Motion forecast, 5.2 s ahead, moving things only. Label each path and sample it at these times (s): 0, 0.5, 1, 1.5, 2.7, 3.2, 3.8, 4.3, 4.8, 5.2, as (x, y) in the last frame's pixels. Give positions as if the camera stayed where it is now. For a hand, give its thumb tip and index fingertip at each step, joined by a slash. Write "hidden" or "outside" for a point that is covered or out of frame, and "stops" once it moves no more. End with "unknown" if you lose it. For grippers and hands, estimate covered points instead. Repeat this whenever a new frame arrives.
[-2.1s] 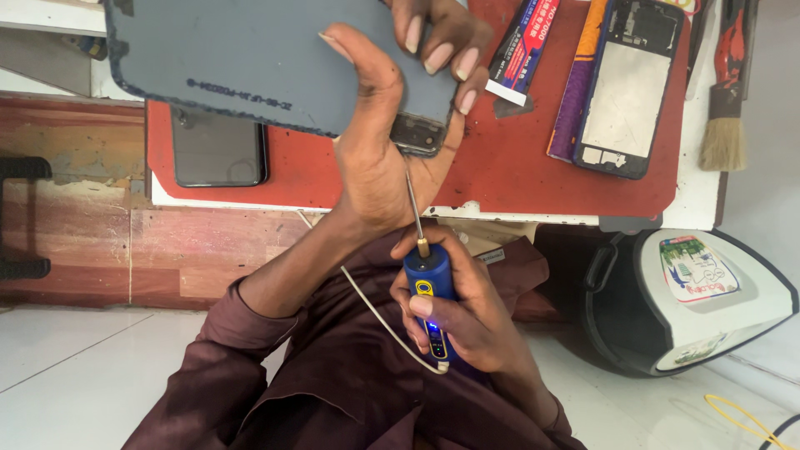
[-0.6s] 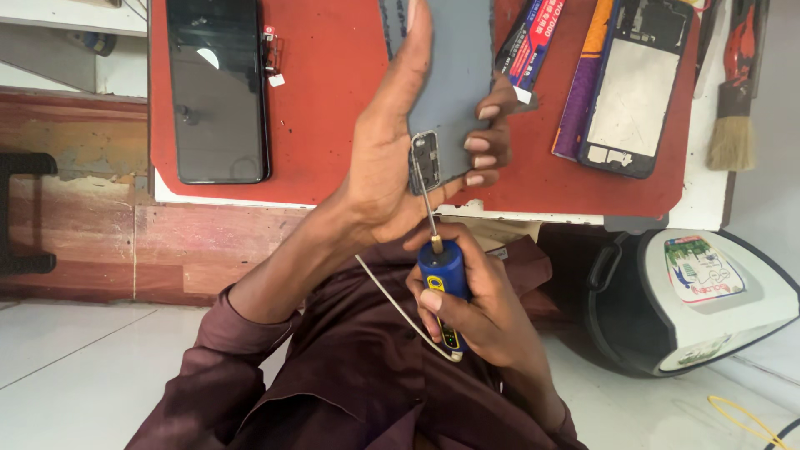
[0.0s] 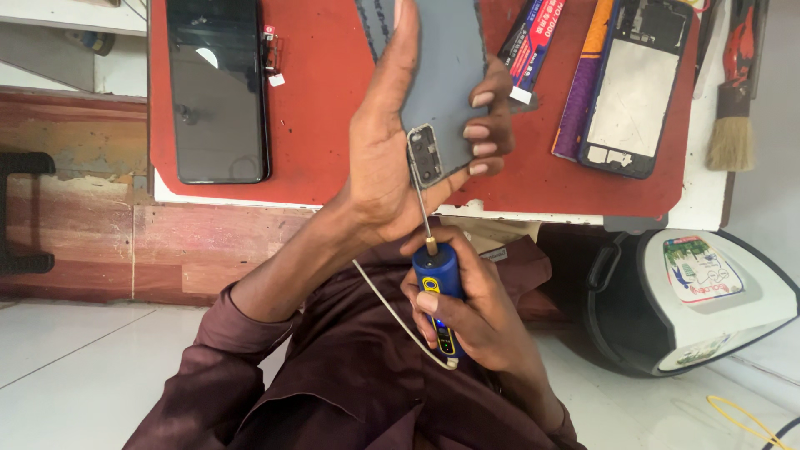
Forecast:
gray phone back cover: (435, 65) (433, 68) (328, 60) (332, 73) (343, 69) (353, 72) (345, 84) (345, 82) (331, 92) (342, 85)
blue electric glue remover tool: (440, 291) (449, 285) (450, 293) (451, 288) (449, 295) (449, 294) (458, 286) (468, 283) (460, 288) (469, 285)
left hand: (382, 6)/(459, 122) (378, 17)/(467, 108) (382, 30)/(431, 68) (425, 54)/(437, 37) (380, 21)/outside (389, 26)/outside (382, 54)/outside (387, 44)/outside (430, 77)/(468, 42) (461, 84)/(492, 39)
right hand: (419, 295)/(409, 252) (426, 286)/(420, 240) (433, 298)/(423, 241) (437, 289)/(427, 241) (434, 296)/(423, 250) (433, 296)/(423, 251) (442, 285)/(439, 237) (453, 282)/(452, 233) (446, 288)/(439, 242) (454, 286)/(452, 237)

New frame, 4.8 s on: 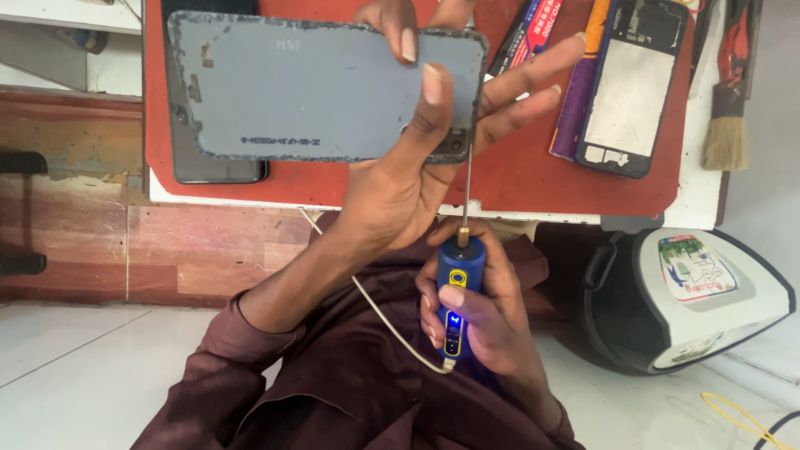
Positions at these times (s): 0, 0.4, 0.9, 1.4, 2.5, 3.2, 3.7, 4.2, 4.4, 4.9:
gray phone back cover: (329, 90) (340, 83) (329, 93) (323, 96) (319, 97) (337, 74) (337, 79) (344, 94) (344, 97) (341, 91)
left hand: (430, 75)/(468, 39) (461, 83)/(492, 37) (457, 114)/(510, 81) (461, 106)/(510, 71) (448, 102)/(508, 131) (449, 103)/(498, 51) (445, 94)/(491, 46) (449, 96)/(500, 43) (449, 93)/(511, 46) (447, 98)/(515, 78)

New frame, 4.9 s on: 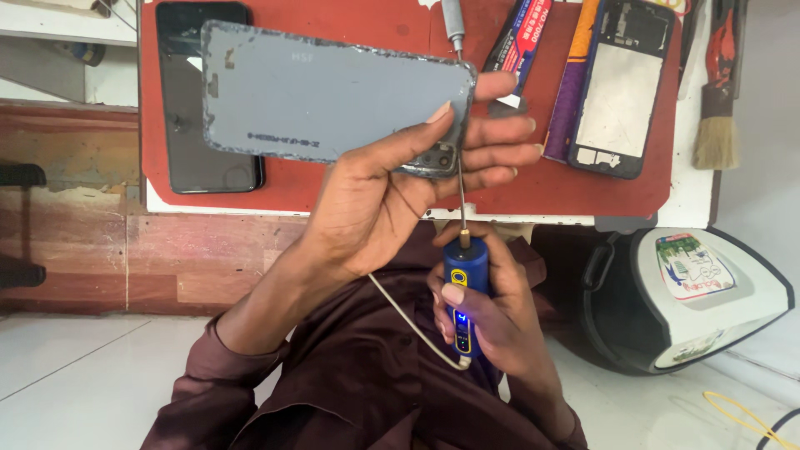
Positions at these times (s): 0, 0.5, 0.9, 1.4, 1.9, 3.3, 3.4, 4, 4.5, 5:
gray phone back cover: (335, 98) (342, 93) (307, 106) (315, 95) (319, 93) (325, 89) (327, 90) (318, 90) (329, 95) (329, 121)
blue electric glue remover tool: (466, 286) (470, 280) (471, 288) (462, 291) (468, 286) (468, 271) (469, 270) (464, 275) (472, 262) (475, 257)
left hand: (439, 103)/(506, 82) (443, 109)/(513, 104) (416, 87)/(494, 42) (409, 83)/(487, 66) (432, 94)/(497, 89) (440, 102)/(498, 121) (442, 104)/(499, 123) (439, 96)/(499, 113) (444, 105)/(500, 121) (456, 104)/(509, 108)
right hand: (444, 287)/(440, 243) (446, 280)/(445, 237) (453, 288)/(446, 241) (440, 291)/(433, 245) (449, 287)/(443, 243) (442, 271)/(443, 230) (444, 270)/(444, 228) (438, 275)/(439, 233) (445, 258)/(449, 221) (449, 249)/(455, 201)

